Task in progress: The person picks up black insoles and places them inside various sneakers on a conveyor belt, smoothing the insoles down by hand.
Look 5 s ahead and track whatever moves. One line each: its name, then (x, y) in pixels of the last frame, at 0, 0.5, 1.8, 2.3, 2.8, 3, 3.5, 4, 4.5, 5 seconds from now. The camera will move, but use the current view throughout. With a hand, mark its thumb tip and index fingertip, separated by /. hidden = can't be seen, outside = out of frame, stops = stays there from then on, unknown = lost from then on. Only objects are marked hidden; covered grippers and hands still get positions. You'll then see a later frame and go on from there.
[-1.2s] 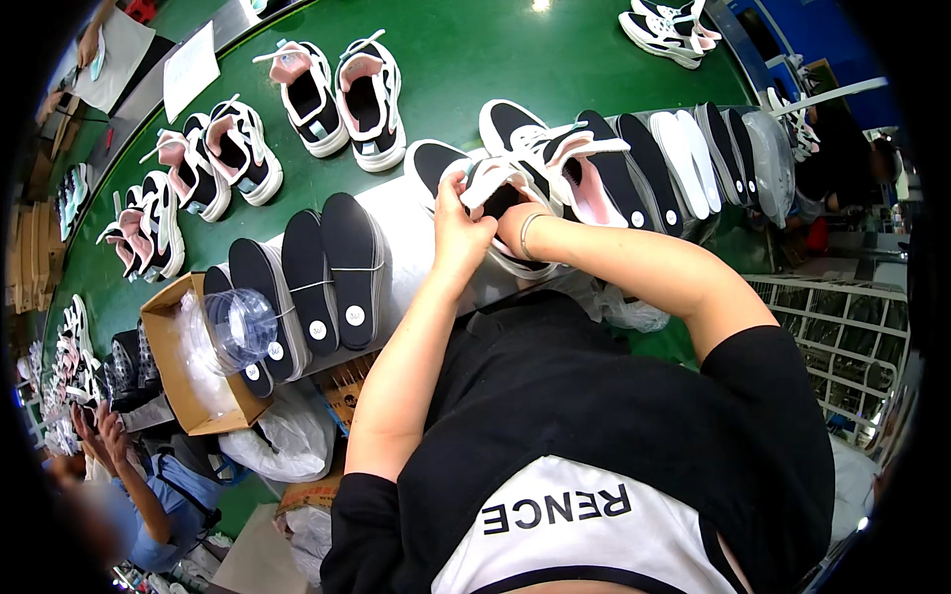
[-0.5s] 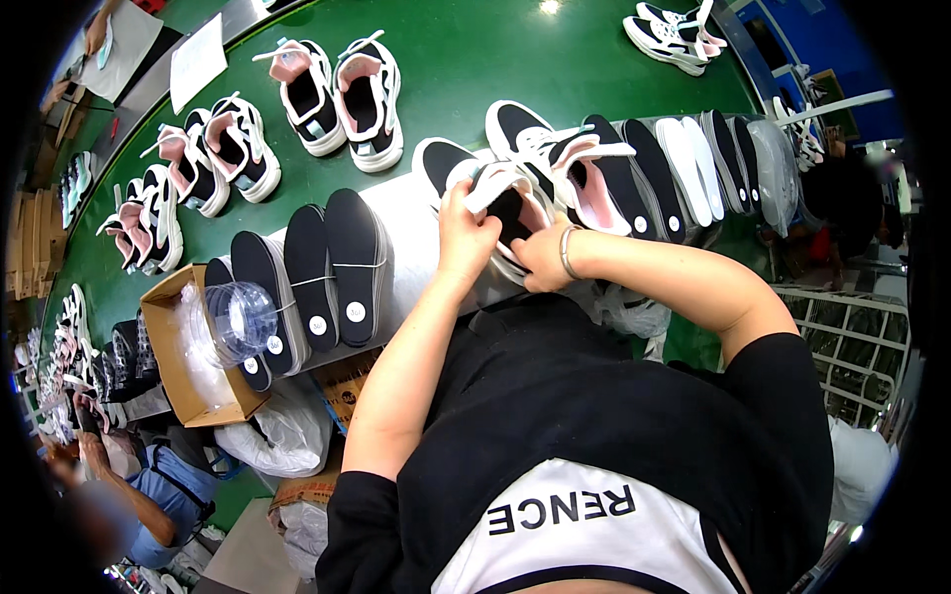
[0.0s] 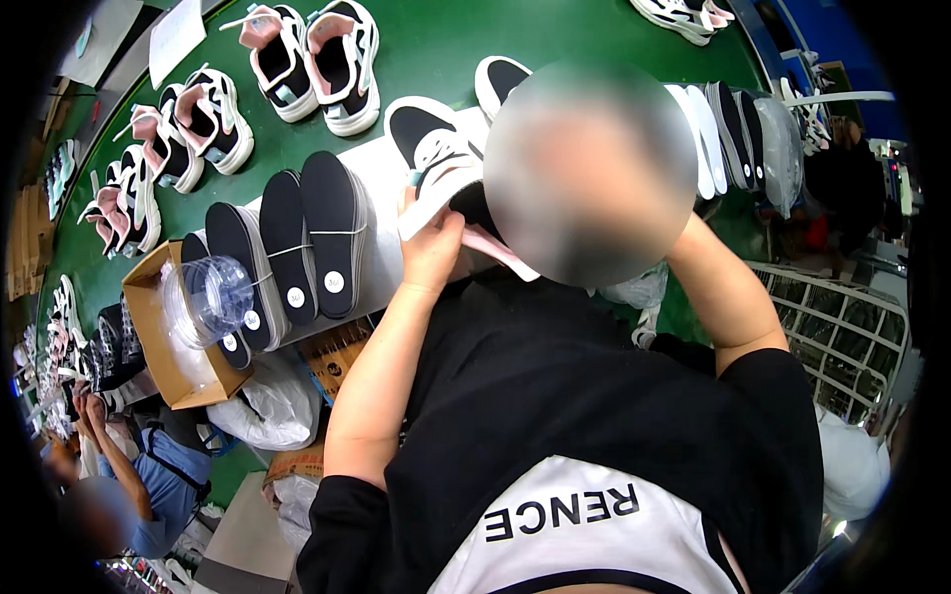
black and white sneaker with pink lining: (450, 181) (454, 150) stops
black and white sneaker with pink lining: (505, 86) hidden (555, 134) (549, 139) (533, 145) (544, 153) (539, 155) (534, 156) (491, 139) (518, 148)
black insole: hidden hidden (659, 132) (634, 189) (584, 163) (595, 178) (573, 168) (564, 168) (551, 157) (559, 162)
left hand: (452, 213)/(445, 180) (484, 174)/(466, 138) (553, 111)/(542, 81) (565, 128)/(548, 109) (569, 145)/(565, 127) (565, 134)/(546, 112) (560, 137)/(539, 122) (556, 134)/(535, 121) (546, 127)/(523, 95) (625, 140)/(608, 112)
right hand: (542, 184)/(529, 165) (535, 245)/(529, 240) (656, 164)/(669, 156) (643, 207)/(641, 219) (569, 193)/(581, 194) (604, 218)/(604, 201) (583, 203)/(581, 201) (575, 210)/(567, 202) (539, 175)/(529, 161) (560, 174)/(550, 157)

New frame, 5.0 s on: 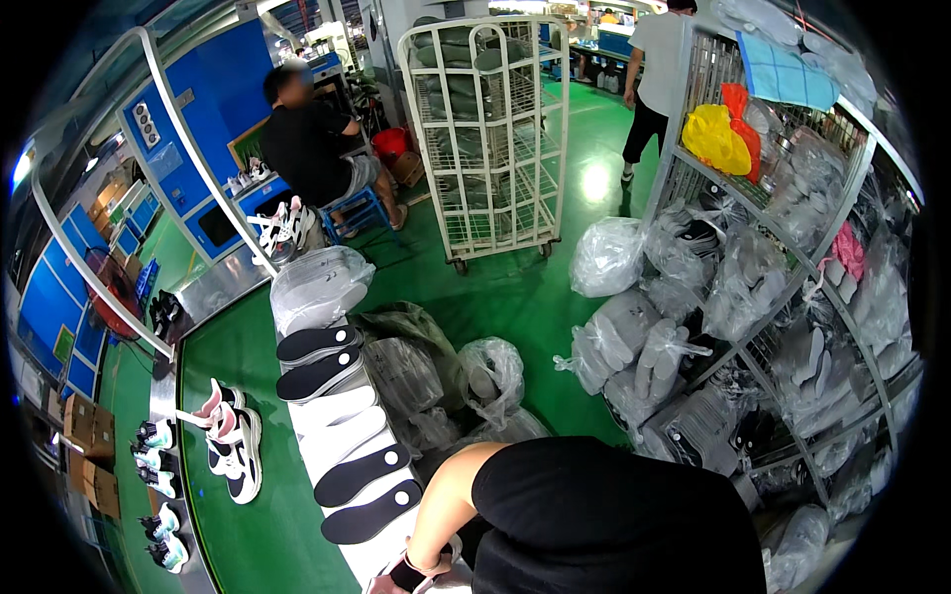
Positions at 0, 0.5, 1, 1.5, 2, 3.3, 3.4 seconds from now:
black and white sneaker with pink lining: (409, 573) (414, 574) (414, 561) outside outside stops
left hand: (370, 539)/(354, 545) (394, 580)/(386, 590) outside outside outside (513, 507)/(506, 514) (504, 516)/(500, 526)
right hand: (417, 565)/(407, 565) (464, 555)/(452, 561) (462, 550)/(456, 550) outside (482, 507)/(484, 506) (586, 438)/(585, 441) (577, 439)/(575, 440)

